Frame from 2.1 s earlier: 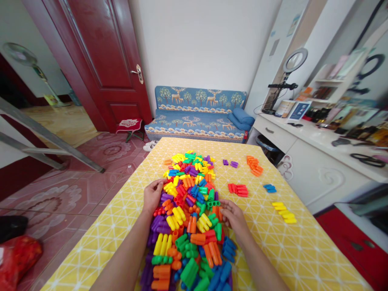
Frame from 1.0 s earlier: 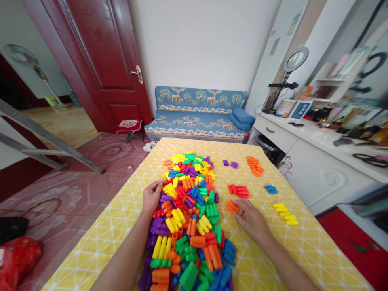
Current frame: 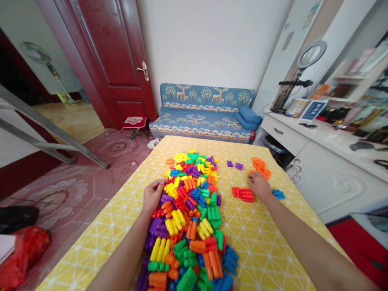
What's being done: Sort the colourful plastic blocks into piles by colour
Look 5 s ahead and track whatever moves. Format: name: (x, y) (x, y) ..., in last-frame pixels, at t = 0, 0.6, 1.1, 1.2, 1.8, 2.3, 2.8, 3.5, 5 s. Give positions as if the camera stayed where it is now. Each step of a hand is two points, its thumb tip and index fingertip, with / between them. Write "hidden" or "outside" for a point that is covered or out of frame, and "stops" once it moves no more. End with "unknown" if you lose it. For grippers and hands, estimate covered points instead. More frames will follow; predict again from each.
blue plastic block: hidden hidden hidden hidden (234, 239) (238, 232) (271, 198) (268, 191) (267, 194)
green plastic block: hidden hidden hidden hidden (213, 200) (213, 200) (213, 200) (213, 200) (248, 227)
right hand: (250, 179)/(248, 177) (229, 180)/(226, 179) (195, 201)/(192, 191) (195, 201)/(192, 192) (233, 223)/(228, 224) (234, 235)/(232, 223) (267, 200)/(270, 196) (262, 190)/(267, 186) (256, 232)/(244, 221)

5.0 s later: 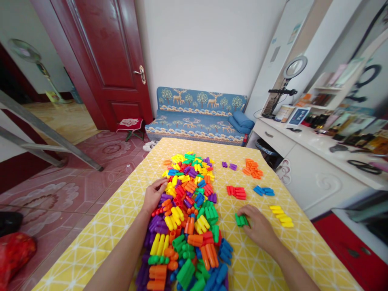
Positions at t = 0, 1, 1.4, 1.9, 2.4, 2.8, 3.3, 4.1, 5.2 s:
green plastic block: (241, 220) (257, 233) stops
green plastic block: (212, 213) (212, 213) (209, 210) (239, 208) (246, 217) (247, 218) (249, 222) (249, 235) (249, 235)
green plastic block: hidden hidden hidden (204, 206) (204, 206) (204, 206) (204, 206) (205, 207) (247, 223)
right hand: (248, 226)/(238, 217) (225, 223)/(217, 212) (209, 216)/(205, 205) (239, 204)/(238, 203) (240, 214)/(240, 215) (242, 217)/(242, 219) (241, 218)/(244, 223) (211, 211)/(201, 201) (239, 221)/(238, 220)

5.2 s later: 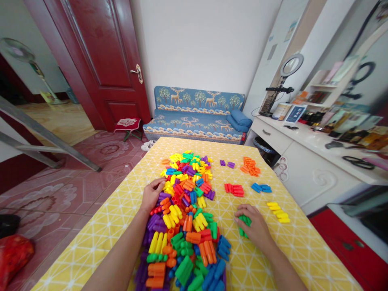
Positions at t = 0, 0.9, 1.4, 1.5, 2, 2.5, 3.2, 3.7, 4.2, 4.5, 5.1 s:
green plastic block: (213, 230) (217, 220) (235, 216) stops
green plastic block: (208, 217) (208, 217) (208, 217) (208, 217) (208, 216) (246, 204) (254, 218) stops
green plastic block: (198, 213) (198, 213) (198, 213) (198, 213) (198, 213) (198, 213) (198, 213) (198, 213) (199, 213) (225, 215) (235, 231)
right hand: (237, 218)/(236, 218) (222, 230)/(217, 214) (247, 225)/(233, 219) (245, 224)/(232, 219) (216, 220)/(206, 212) (244, 204)/(241, 199) (255, 211)/(256, 214) (202, 218)/(201, 207) (197, 216)/(198, 212) (226, 216)/(222, 210) (240, 233)/(232, 227)

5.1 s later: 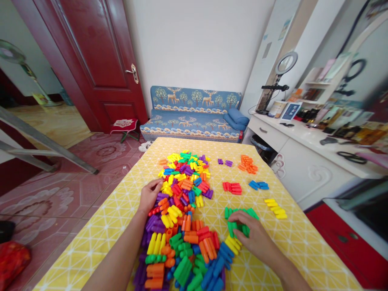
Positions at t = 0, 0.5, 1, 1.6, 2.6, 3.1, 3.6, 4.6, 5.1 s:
green plastic block: (232, 229) (239, 224) (237, 225) (233, 228) stops
yellow plastic block: (233, 244) (233, 244) (233, 243) (265, 209) (268, 202) stops
orange plastic block: (208, 249) (208, 249) (208, 249) (208, 249) (208, 249) (205, 216) (203, 209) (216, 221) (216, 221)
red plastic block: (204, 233) (204, 233) (204, 233) (204, 233) (204, 233) (201, 212) (197, 207) (230, 178) (230, 179)
right hand: (238, 230)/(230, 224) (235, 222)/(228, 213) (245, 244)/(226, 236) (260, 215)/(262, 204) (237, 217)/(233, 208) (203, 220)/(198, 206) (198, 211)/(198, 203) (231, 174)/(230, 174) (230, 179)/(229, 178)

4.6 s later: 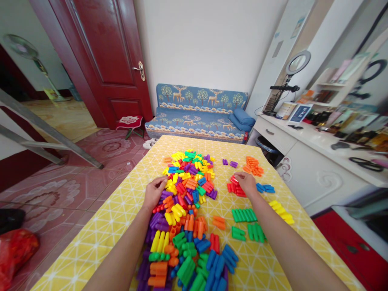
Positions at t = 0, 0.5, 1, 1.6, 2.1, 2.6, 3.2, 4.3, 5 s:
orange plastic block: (219, 222) (219, 222) (218, 222) (245, 175) (254, 170) hidden hidden hidden hidden
orange plastic block: (192, 184) (192, 184) (192, 184) (192, 184) (192, 184) (192, 184) (188, 184) (246, 161) (246, 161)
right hand: (236, 175)/(235, 175) (235, 180)/(234, 179) (226, 231)/(217, 221) (242, 180)/(240, 175) (254, 163)/(254, 164) unknown

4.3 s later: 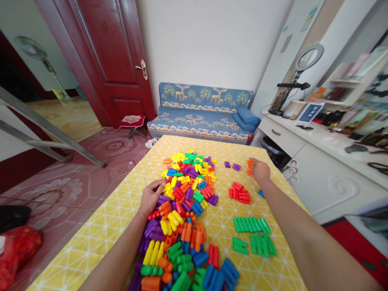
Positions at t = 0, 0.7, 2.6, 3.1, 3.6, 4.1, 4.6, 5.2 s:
red plastic block: (207, 192) (207, 192) (207, 192) (207, 192) (206, 202) (231, 186) (234, 190) (234, 190)
right hand: (253, 166)/(250, 159) (247, 165)/(249, 166) (267, 185)/(264, 182) (247, 186)/(243, 182) (204, 206)/(202, 193) (229, 187)/(228, 181) (214, 189)/(210, 185) (201, 188)/(200, 182)

